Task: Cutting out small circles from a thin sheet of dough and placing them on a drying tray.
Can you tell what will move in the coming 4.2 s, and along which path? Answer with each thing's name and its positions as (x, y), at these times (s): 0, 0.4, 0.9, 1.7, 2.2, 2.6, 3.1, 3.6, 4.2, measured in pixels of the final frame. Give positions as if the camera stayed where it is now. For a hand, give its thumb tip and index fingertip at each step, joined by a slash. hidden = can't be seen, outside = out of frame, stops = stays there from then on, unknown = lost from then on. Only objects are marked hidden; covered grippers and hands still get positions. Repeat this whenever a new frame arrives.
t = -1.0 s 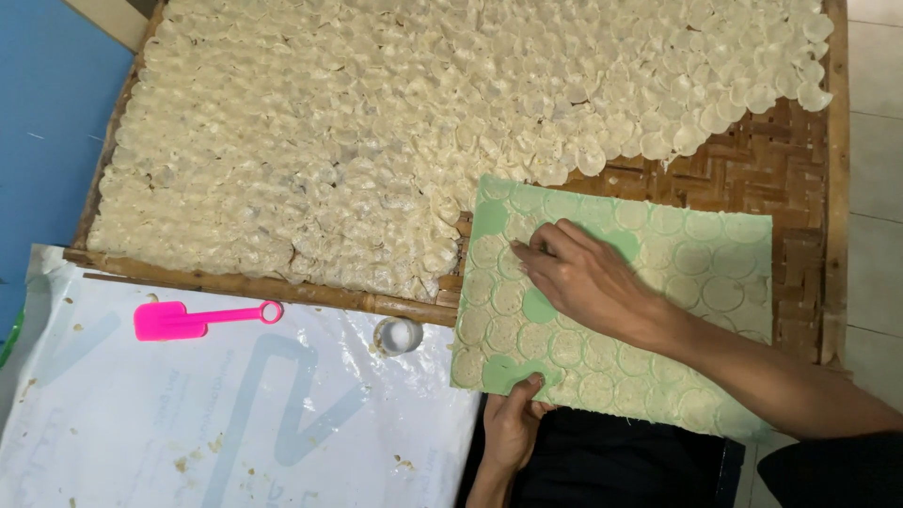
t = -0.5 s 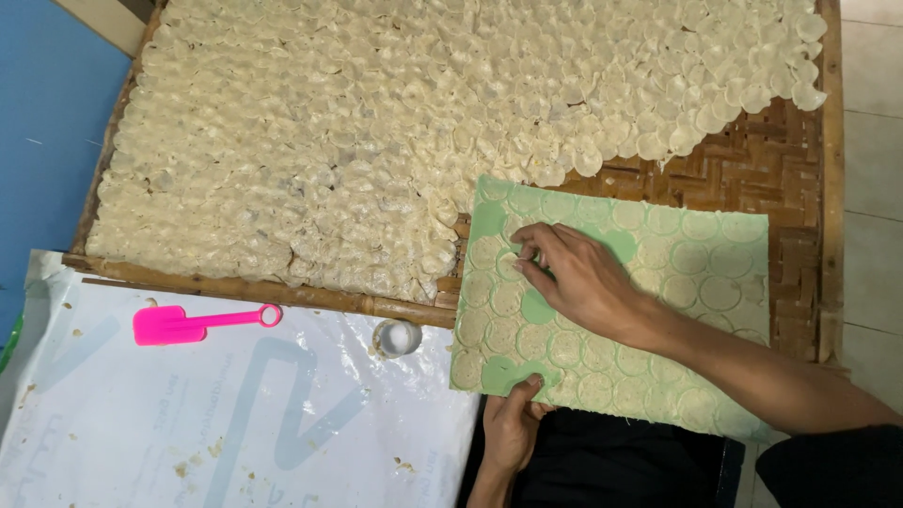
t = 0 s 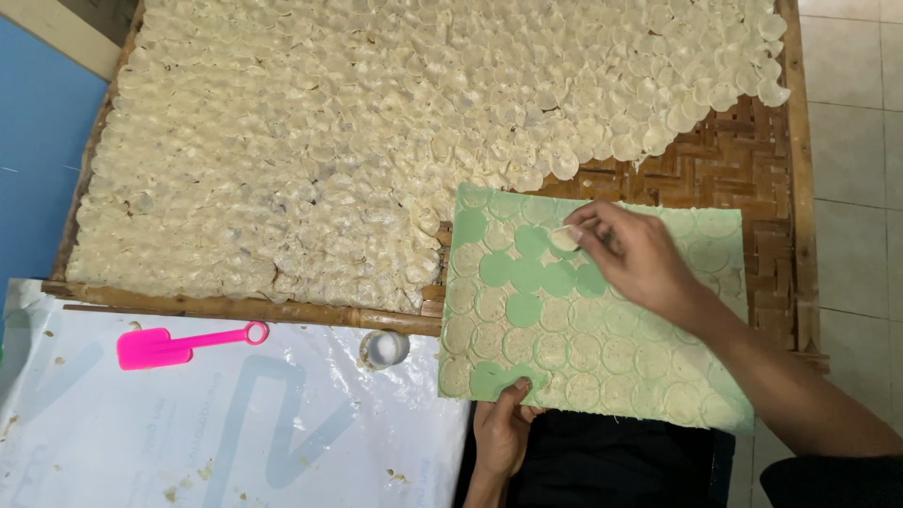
small dough circle: (563, 237) (637, 164) (645, 151) (636, 154) stops
small dough circle: (467, 260) (467, 260) (467, 260) (469, 261) (489, 261) (602, 183) (625, 161) stops
right hand: (580, 234)/(574, 224) (654, 161)/(653, 152) (651, 158)/(657, 128) (483, 256)/(482, 249) (510, 265)/(506, 252) (615, 181)/(616, 171) (632, 157)/(631, 146) (646, 156)/(641, 132) (506, 299)/(498, 286)

